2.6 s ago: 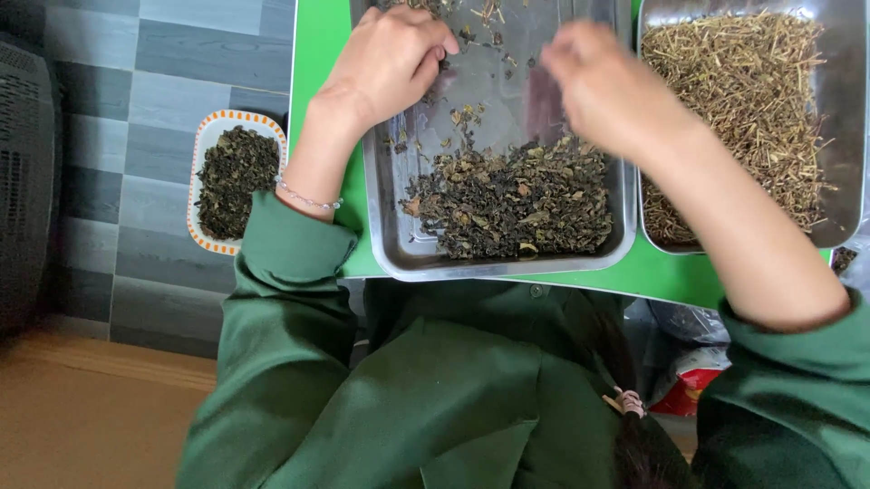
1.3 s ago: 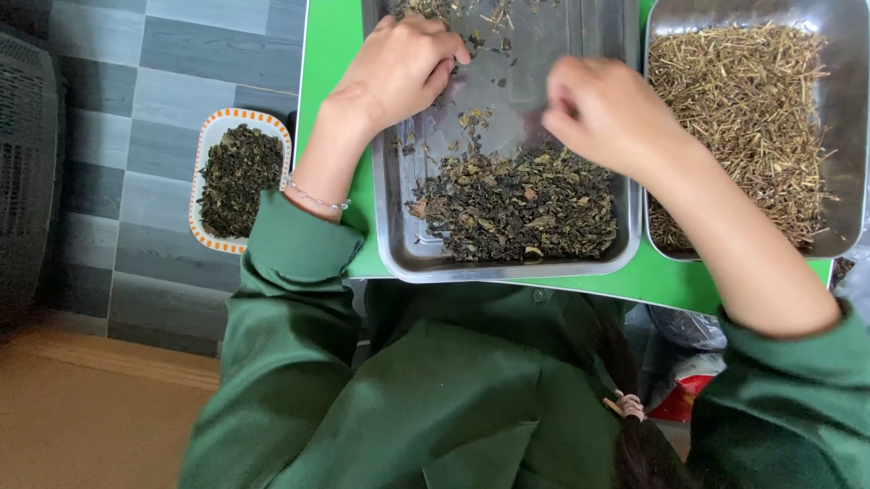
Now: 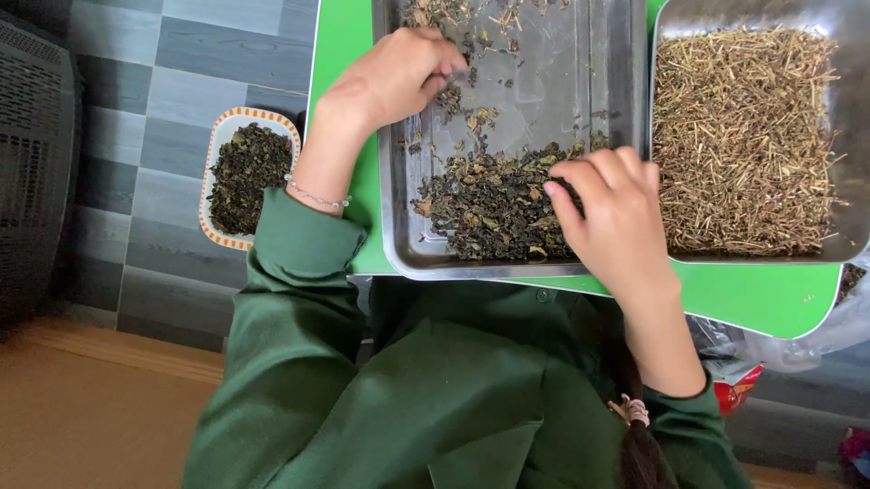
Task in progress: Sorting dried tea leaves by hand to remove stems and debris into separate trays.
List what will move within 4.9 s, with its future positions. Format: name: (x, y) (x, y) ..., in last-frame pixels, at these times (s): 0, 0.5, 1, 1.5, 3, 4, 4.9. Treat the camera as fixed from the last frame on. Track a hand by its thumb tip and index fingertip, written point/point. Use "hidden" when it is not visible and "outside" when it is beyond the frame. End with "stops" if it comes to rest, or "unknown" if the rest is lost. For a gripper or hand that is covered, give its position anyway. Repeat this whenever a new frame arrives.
dried tea leaf sprig: hidden (486, 126) (523, 146) (528, 152) (532, 163) (534, 181) (529, 175)
left hand: (426, 75)/(459, 66) (471, 131)/(480, 122) (517, 145)/(519, 150) (522, 154)/(523, 157) (521, 168)/(518, 171) (526, 190)/(515, 187) (528, 164)/(508, 175)
right hand: (548, 184)/(556, 175) (522, 174)/(524, 161) (529, 155)/(525, 150) (537, 159)/(530, 157) (525, 185)/(532, 161) (526, 189)/(527, 192) (531, 189)/(532, 191)

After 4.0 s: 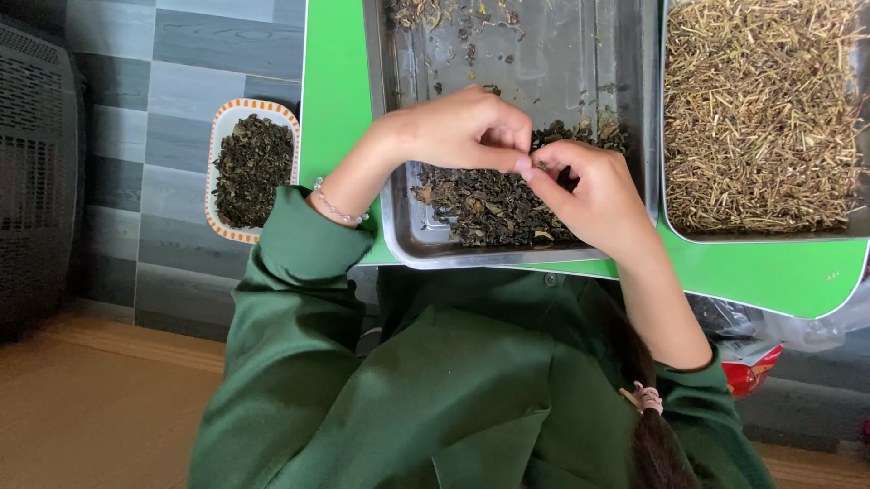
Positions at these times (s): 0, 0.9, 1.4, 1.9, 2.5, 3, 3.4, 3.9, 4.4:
left hand: (526, 173)/(514, 170) (528, 145)/(507, 158) (465, 51)/(471, 57) (413, 29)/outside (461, 76)/(472, 50) (426, 53)/(442, 62) (424, 46)/(449, 46) (441, 56)/(447, 51) (423, 30)/(441, 31)
right hand: (526, 172)/(528, 175) (532, 172)/(533, 174) (683, 140)/(669, 139) (668, 133)/(669, 114) (531, 125)/(524, 105) (534, 95)/(496, 50) (527, 116)/(530, 113) (530, 114)/(531, 101) (535, 116)/(543, 106)

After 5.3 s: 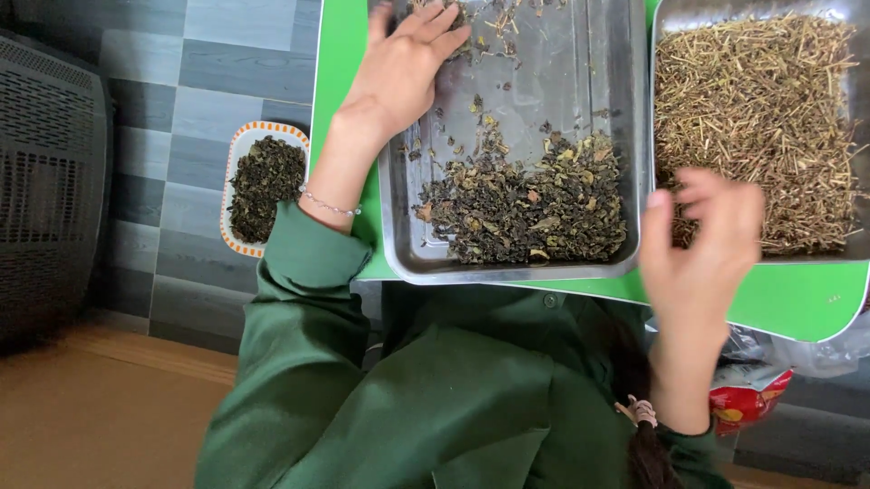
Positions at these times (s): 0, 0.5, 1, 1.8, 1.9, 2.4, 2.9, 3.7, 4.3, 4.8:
dried tea leaf sprig: hidden hidden hidden hidden hidden hidden (490, 115) (513, 138) (517, 137) (520, 140)
left hand: (419, 75)/(466, 35) (425, 99)/(498, 60) (454, 108)/(496, 104) (457, 107)/(466, 117) (452, 114)/(465, 120) (469, 102)/(469, 111) (479, 110)/(480, 113) (507, 134)/(506, 133) (515, 140)/(516, 138) (518, 143)/(517, 144)
right hand: (662, 192)/(682, 180) (566, 215)/(571, 202) (551, 221)/(555, 210) (545, 223)/(550, 213) (545, 223)/(549, 212) (544, 223)/(549, 213) (516, 189)/(517, 156) (516, 147)/(519, 140) (524, 139)/(526, 142) (529, 148)/(531, 142)

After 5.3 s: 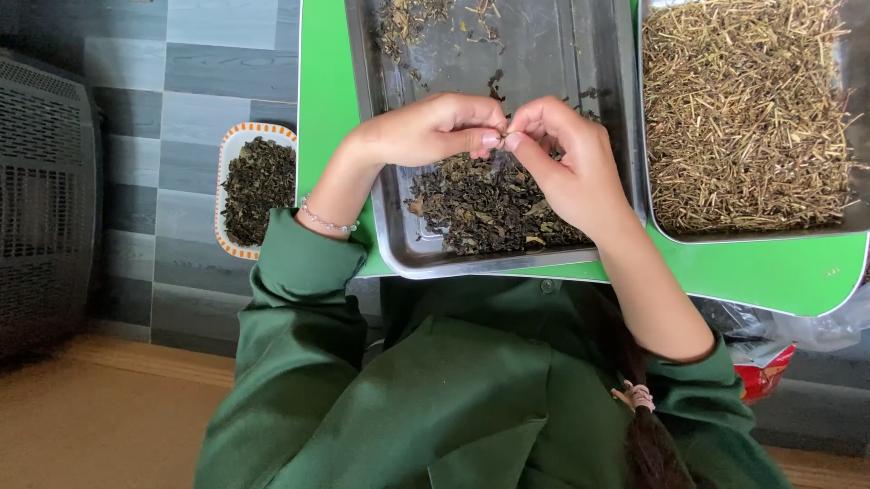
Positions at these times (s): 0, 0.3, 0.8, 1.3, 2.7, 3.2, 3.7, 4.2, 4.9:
left hand: (495, 143)/(497, 152) (501, 140)/(503, 138) (513, 144)/(517, 146) (436, 43)/(424, 49) (394, 122)/(396, 117) (385, 113)/(395, 124) (394, 109)/(401, 110) (544, 102)/(527, 118) (731, 117)/(711, 121)
right hand: (512, 136)/(513, 137) (522, 128)/(523, 127) (521, 131)/(523, 129) (728, 138)/(720, 130) (514, 197)/(508, 186) (506, 201)/(502, 191) (512, 198)/(507, 189) (512, 208)/(507, 199) (503, 216)/(501, 209)

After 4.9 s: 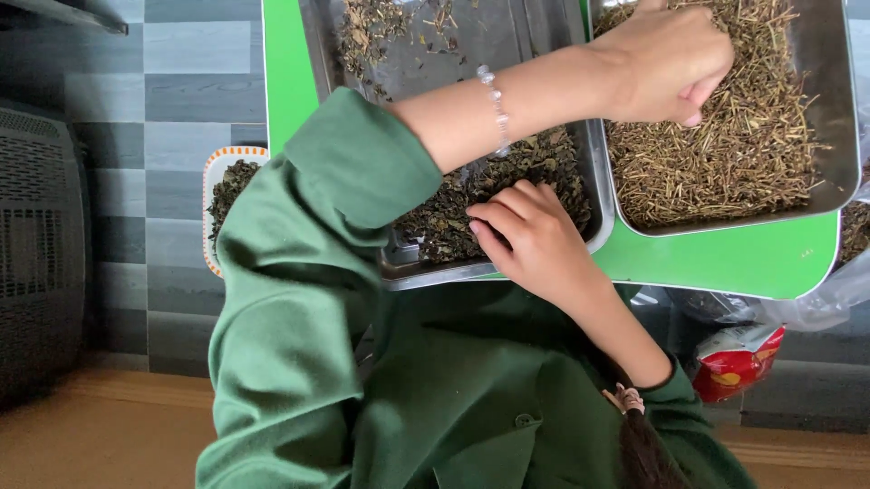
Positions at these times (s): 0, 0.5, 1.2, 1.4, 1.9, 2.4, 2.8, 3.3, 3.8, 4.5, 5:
dried tea leaf sprig: hidden hidden hidden hidden hidden (509, 157) (521, 189) hidden hidden hidden hidden
left hand: (691, 107)/(671, 113) (450, 56)/(440, 78) (417, 114)/(457, 100) (430, 125)/(476, 131) (429, 50)/(450, 58) (503, 151)/(505, 133) (519, 181)/(530, 167) (403, 54)/(411, 40) (411, 62)/(417, 67) (405, 44)/(399, 45) (429, 65)/(424, 65)
right hand: (474, 222)/(472, 216) (474, 230)/(470, 225) (465, 260)/(463, 245) (469, 255)/(466, 242) (470, 247)/(466, 234) (510, 187)/(519, 159) (529, 190)/(527, 191) (678, 155)/(673, 160) (685, 156)/(684, 139) (648, 157)/(645, 159) (627, 160)/(623, 169)

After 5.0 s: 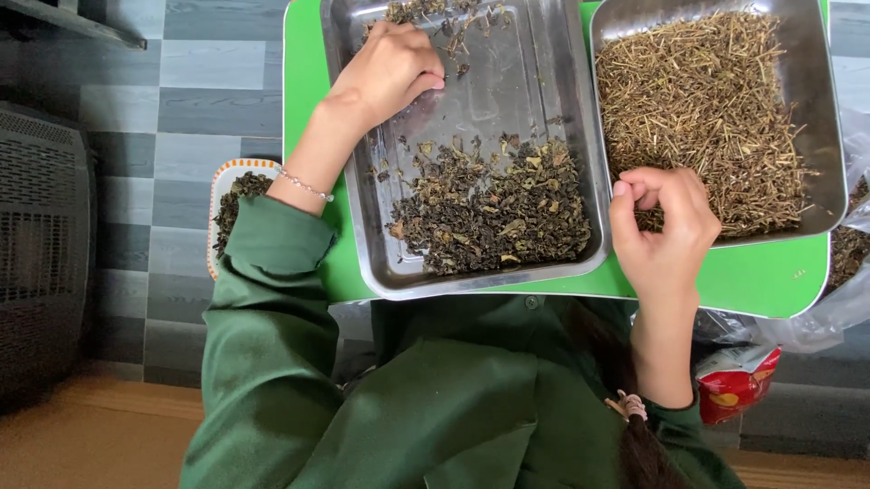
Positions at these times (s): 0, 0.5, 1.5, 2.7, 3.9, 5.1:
left hand: (441, 86)/(436, 86) (451, 73)/(445, 80) (580, 103)/(565, 118) (476, 144)/(519, 152) (424, 50)/(428, 42) (386, 36)/(386, 35)
right hand: (629, 180)/(626, 188) (626, 181)/(621, 190) (599, 217)/(592, 229) (535, 246)/(525, 235) (513, 250)/(520, 247) (681, 165)/(685, 159)

